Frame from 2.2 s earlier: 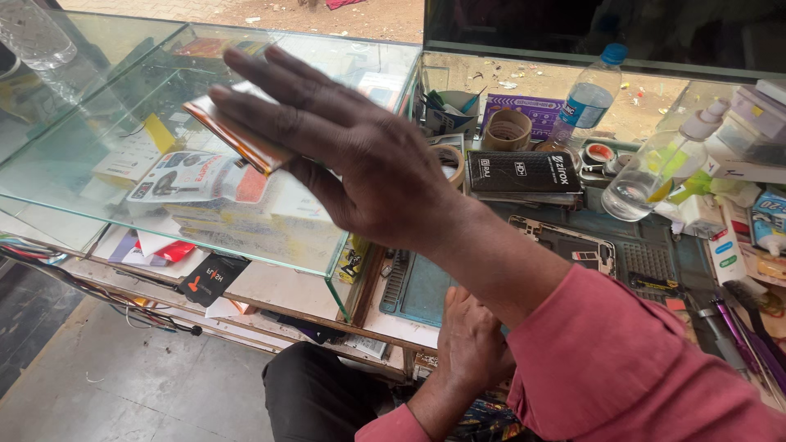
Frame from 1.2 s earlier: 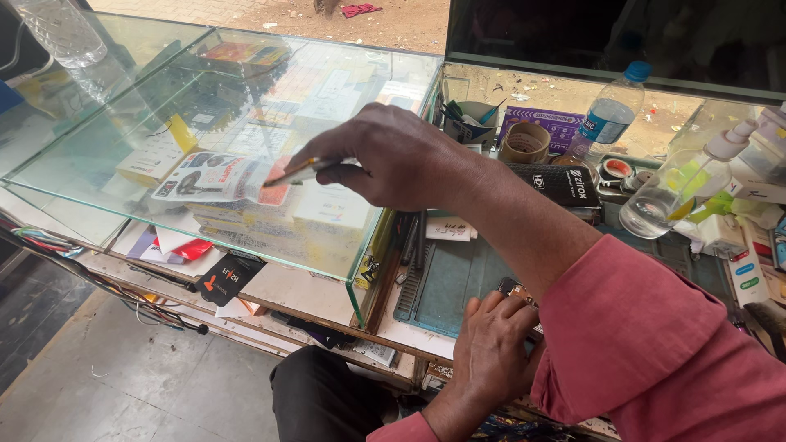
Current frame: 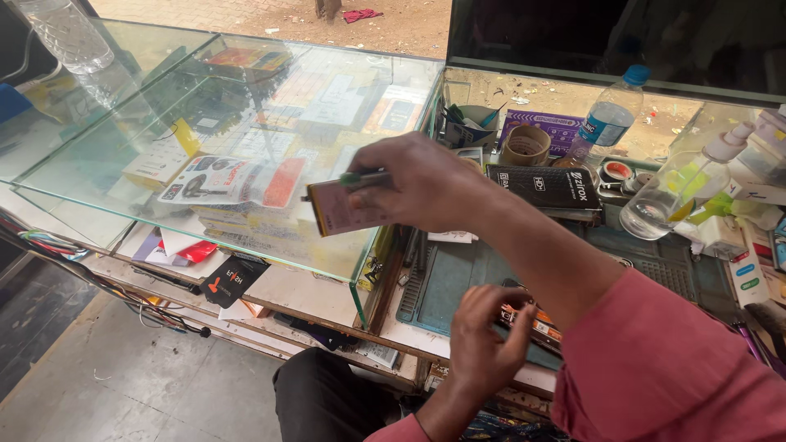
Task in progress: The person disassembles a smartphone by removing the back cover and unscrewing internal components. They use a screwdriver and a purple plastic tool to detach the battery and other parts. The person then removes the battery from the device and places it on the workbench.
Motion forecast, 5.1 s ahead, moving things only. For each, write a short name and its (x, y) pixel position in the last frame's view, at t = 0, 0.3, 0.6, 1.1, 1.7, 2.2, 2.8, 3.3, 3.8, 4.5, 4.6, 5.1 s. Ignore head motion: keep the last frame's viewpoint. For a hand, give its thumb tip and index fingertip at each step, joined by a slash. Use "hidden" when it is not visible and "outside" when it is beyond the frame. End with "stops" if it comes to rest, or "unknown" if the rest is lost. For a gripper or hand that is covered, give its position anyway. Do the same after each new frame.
white phone battery with yellow edges: (348, 205) (514, 257) (563, 305) (611, 351) (682, 275) (673, 275) (653, 308) (650, 325) (704, 276) (683, 274) (690, 275) (690, 275)
opened black smartphone with orange flex cables: (536, 322) (536, 322) (536, 322) (536, 322) (536, 322) (536, 322) (536, 322) (536, 322) (536, 322) (536, 322) (536, 322) (618, 305)
left hand: (530, 308)/(523, 298) (504, 282)/(502, 271) (540, 304)/(537, 306) (569, 350)/(560, 331) (518, 317)/(514, 307) (521, 317)/(515, 308) (622, 332)/(599, 305) (612, 331)/(591, 331) (529, 307)/(520, 297) (491, 301)/(495, 285) (490, 304)/(494, 289) (490, 312)/(500, 292)
right hand: (356, 204)/(357, 184) (519, 264)/(513, 257) (562, 313)/(551, 304) (606, 352)/(594, 343) (688, 267)/(685, 265) (682, 272)/(687, 265) (635, 323)/(637, 290) (632, 339)/(632, 302) (705, 278)/(712, 254) (677, 273)/(691, 249) (628, 306)/(636, 281) (571, 366)/(578, 293)

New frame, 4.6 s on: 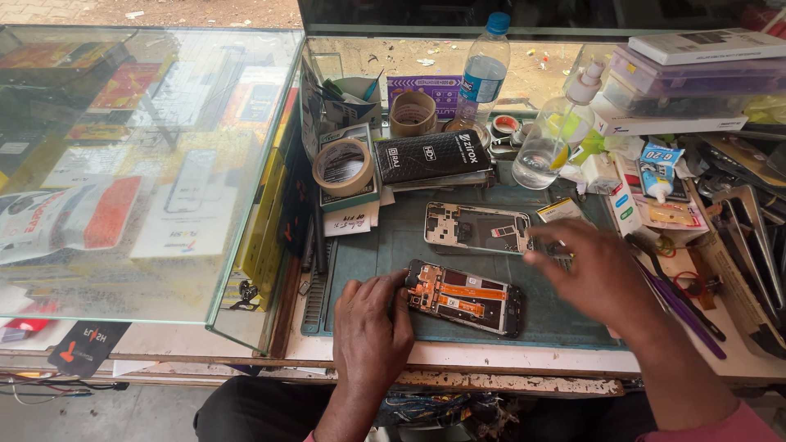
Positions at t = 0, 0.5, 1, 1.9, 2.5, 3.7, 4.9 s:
opened black smartphone with orange flex cables: (464, 298) (463, 299) (478, 308) (508, 313) (493, 301) (443, 290) (444, 287)
left hand: (398, 292)/(401, 275) (401, 300)/(407, 277) (411, 289)/(413, 258) (479, 290)/(448, 225) (431, 262)/(449, 258) (432, 269)/(453, 261) (450, 282)/(456, 262)
right hand: (530, 264)/(536, 237) (485, 335)/(485, 261) (489, 337)/(493, 261) (539, 316)/(506, 292) (502, 333)/(510, 286) (463, 297)/(473, 294) (482, 302)/(480, 282)

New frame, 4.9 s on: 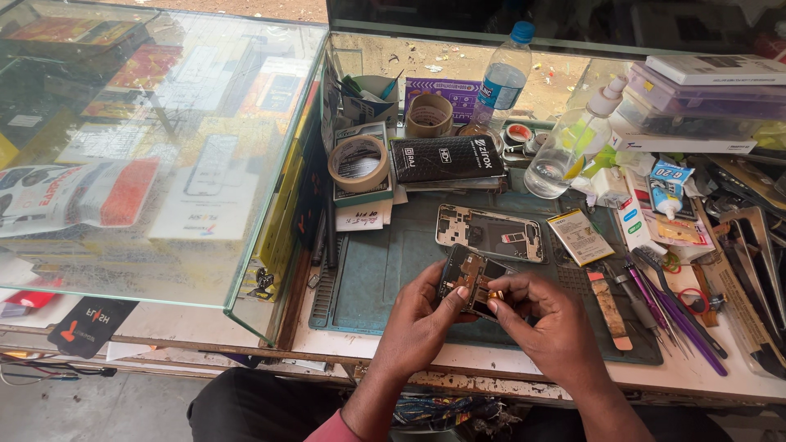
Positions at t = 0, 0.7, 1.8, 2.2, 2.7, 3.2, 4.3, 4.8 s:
opened black smartphone with orange flex cables: (484, 286) (482, 285) (498, 291) (500, 290) (490, 285) (489, 287) (489, 297) (498, 302)
right hand: (493, 308)/(492, 288) (485, 311)/(483, 290) (485, 325)/(489, 309) (480, 317)/(485, 302) (473, 314)/(478, 298) (473, 313)/(479, 300) (517, 324)/(516, 314) (549, 333)/(550, 307)

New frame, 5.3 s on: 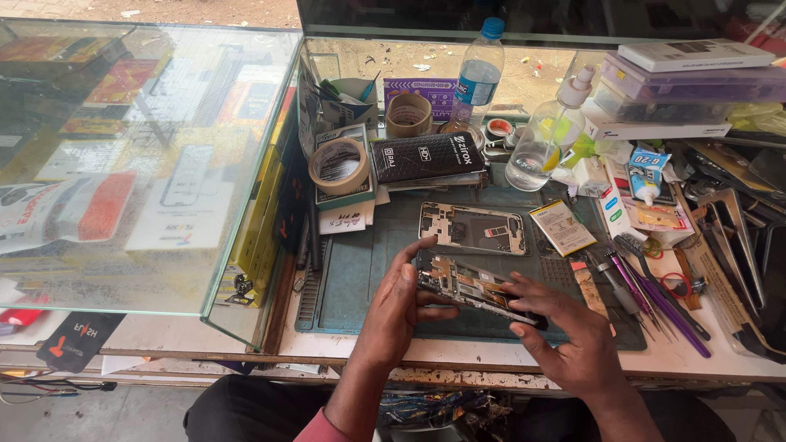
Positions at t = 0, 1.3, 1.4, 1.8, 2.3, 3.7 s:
gray and silver screwdriver: (620, 292) (620, 292) (620, 292) (620, 292) (620, 292) (650, 261)
left hand: (417, 262)/(432, 239) (443, 275)/(440, 263) (441, 276)/(441, 264) (453, 298)/(452, 281) (448, 291)/(447, 277) (442, 284)/(439, 279)
right hand: (512, 328)/(514, 302) (531, 310)/(524, 293) (532, 305)/(525, 289) (533, 290)/(525, 273) (528, 293)/(523, 270) (657, 286)/(672, 272)

